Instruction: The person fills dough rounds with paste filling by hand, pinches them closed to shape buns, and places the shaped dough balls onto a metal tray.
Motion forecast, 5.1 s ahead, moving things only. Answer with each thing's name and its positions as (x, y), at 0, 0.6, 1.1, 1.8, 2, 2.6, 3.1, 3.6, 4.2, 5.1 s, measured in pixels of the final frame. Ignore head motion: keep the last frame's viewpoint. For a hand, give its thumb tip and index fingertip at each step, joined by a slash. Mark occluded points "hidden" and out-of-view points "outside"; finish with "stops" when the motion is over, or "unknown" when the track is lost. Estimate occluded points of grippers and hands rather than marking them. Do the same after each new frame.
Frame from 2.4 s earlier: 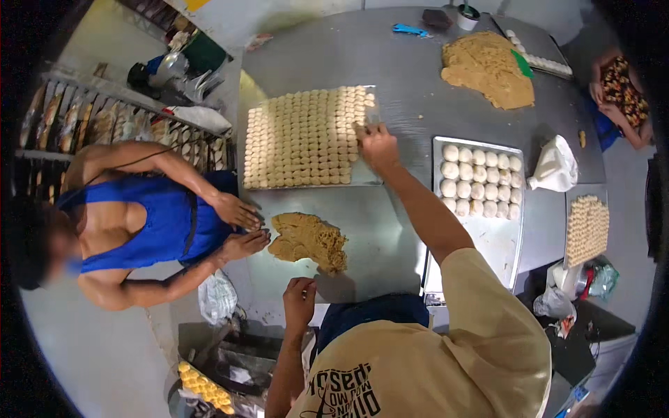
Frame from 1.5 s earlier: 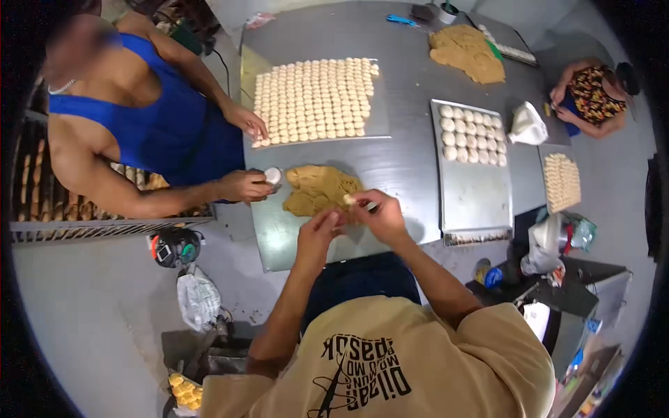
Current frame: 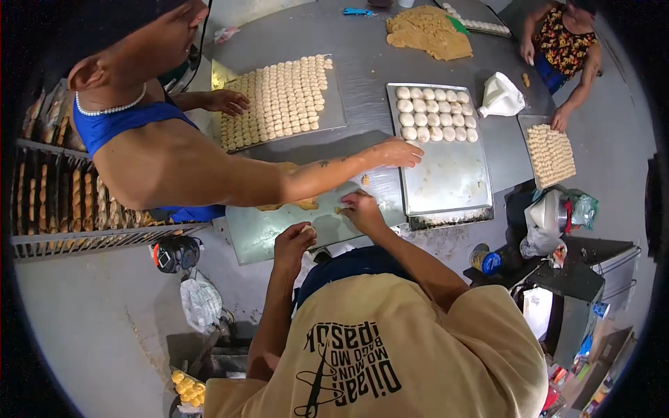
white dough round (bun): (310, 230) (302, 241) (309, 233) (320, 219) (321, 218) (339, 212) (339, 199) (320, 210) (296, 218) (332, 196)
lump of tan paste filling: (339, 210) hidden hidden hidden (365, 195) (358, 194) (351, 194) (324, 204) (297, 215) (333, 195)
left hand: (311, 230)/(311, 225) (296, 234)/(300, 233) (294, 236)/(297, 233) (322, 218)/(322, 216) (323, 217)/(323, 212) (335, 211)/(339, 207) (333, 192)/(342, 195) (317, 208)/(323, 207) (290, 219)/(296, 210) (330, 195)/(335, 183)
right hand: (347, 209)/(347, 205) (355, 184)/(354, 171) (351, 198)/(342, 184) (352, 177)/(352, 189) (372, 181)/(363, 180) (373, 163)/(374, 188) (356, 204)/(355, 187) (328, 213)/(325, 195) (324, 194)/(324, 187) (343, 195)/(331, 185)

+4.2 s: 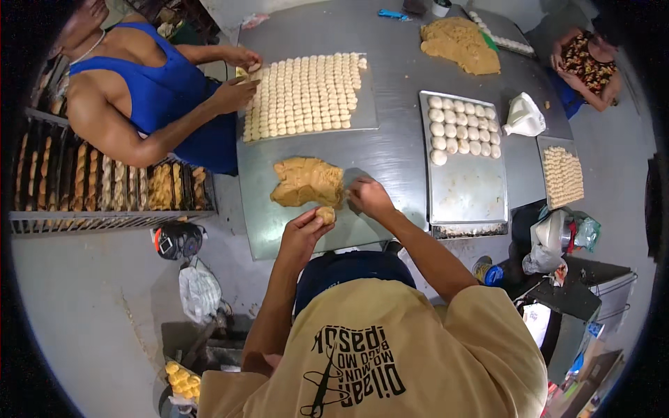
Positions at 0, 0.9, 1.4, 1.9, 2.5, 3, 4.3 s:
white dough round (bun): (325, 216) (371, 199) (311, 213) (334, 198) (362, 189) (311, 202) (379, 197)
lump of tan paste filling: (326, 213) (372, 198) (312, 211) (334, 196) (361, 187) (310, 200) (379, 195)
left hand: (320, 217)/(325, 207) (369, 198)/(373, 185) (310, 213)/(315, 208) (333, 204)/(334, 191) (365, 194)/(368, 186) (320, 205)/(318, 197) (374, 200)/(376, 188)
right hand: (351, 194)/(353, 187) (384, 200)/(374, 189) (331, 180)/(328, 173) (337, 207)/(331, 199) (377, 202)/(377, 189) (325, 213)/(327, 205) (384, 196)/(379, 185)

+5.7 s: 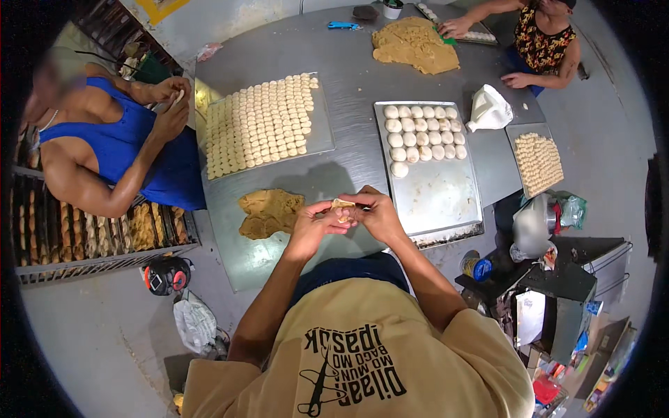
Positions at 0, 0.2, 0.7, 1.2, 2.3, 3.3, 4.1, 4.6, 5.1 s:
white dough round (bun): (342, 210) (345, 211) (347, 208) (347, 208) (346, 209) (349, 207) (345, 210) (425, 166) (418, 166)
left hand: (341, 210)/(346, 202) (341, 207)/(345, 201) (343, 205)/(347, 204) (345, 211)/(344, 210) (344, 211)/(343, 202) (345, 217)/(349, 209) (311, 252)/(315, 248) (374, 203)/(376, 199) (388, 174)/(385, 167)
right hand: (346, 211)/(341, 199) (349, 209)/(345, 199) (347, 211)/(345, 201) (347, 208)/(347, 200) (351, 214)/(343, 191) (354, 210)/(354, 207) (348, 211)/(347, 193) (420, 173)/(423, 163) (417, 172)/(419, 164)

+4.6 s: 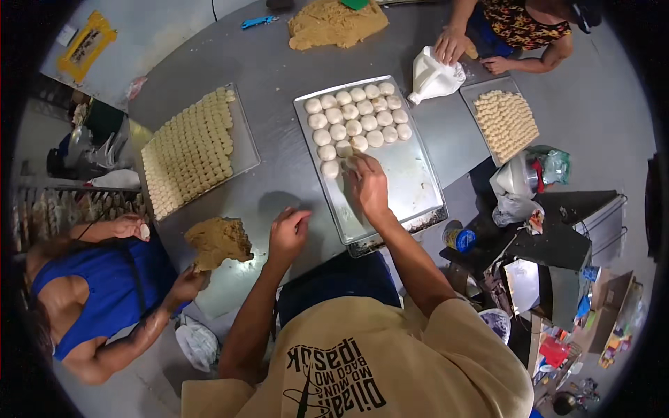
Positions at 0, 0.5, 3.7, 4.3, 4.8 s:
white dough round (bun): hidden hidden (240, 290) (241, 274) (224, 273)
lump of tan paste filling: hidden hidden (294, 242) (273, 227) (257, 227)
left hand: (305, 216)/(307, 211) (322, 177)/(317, 169) (240, 287)/(241, 282) (242, 272)/(244, 268) (222, 272)/(223, 267)
right hand: (352, 171)/(354, 159) (354, 167)/(355, 158) (285, 231)/(284, 228) (272, 204)/(270, 213) (243, 216)/(247, 215)

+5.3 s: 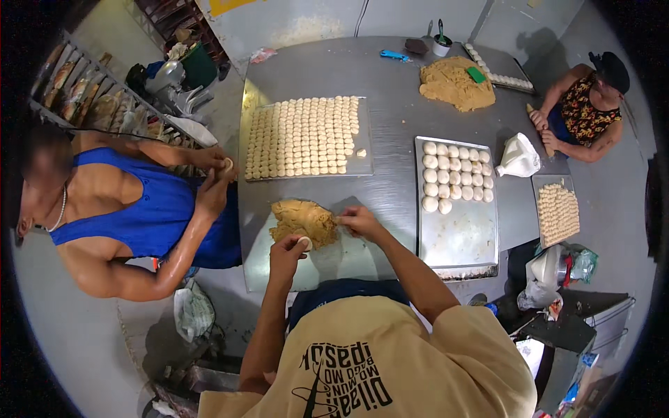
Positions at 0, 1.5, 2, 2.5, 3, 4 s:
white dough round (bun): (304, 243) (344, 261) (346, 258) (361, 239) (368, 241) (370, 243)
lump of tan paste filling: (338, 219) (399, 252) (388, 247) (375, 242) stops
left hand: (305, 238)/(306, 238) (346, 261)/(347, 254) (348, 265)/(350, 254) (358, 233)/(365, 231) (366, 246)/(371, 230) (367, 244)/(366, 237)
right hand: (340, 220)/(343, 222) (402, 235)/(393, 238) (381, 240)/(379, 242) (372, 251)/(376, 230) (372, 248)/(368, 226) (374, 245)/(371, 234)

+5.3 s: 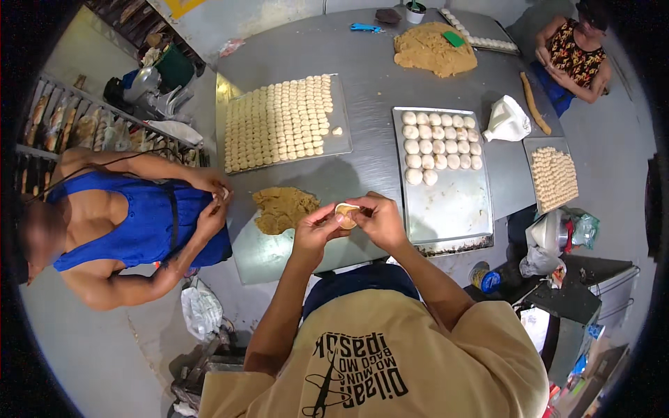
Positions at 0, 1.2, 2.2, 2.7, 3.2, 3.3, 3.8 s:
white dough round (bun): (346, 215) (356, 215) (353, 214) (356, 214) (357, 222) (357, 223) (358, 231)
left hand: (339, 215)/(343, 205) (351, 216)/(353, 214) (354, 215)/(355, 208) (349, 230)/(356, 217) (325, 235)/(330, 223) (320, 238)/(322, 229) (342, 235)/(343, 231)
right hand: (351, 216)/(348, 202) (358, 215)/(358, 208) (359, 221)/(353, 194) (361, 218)/(361, 192) (341, 192)/(353, 170) (346, 188)/(357, 167) (361, 236)/(360, 224)

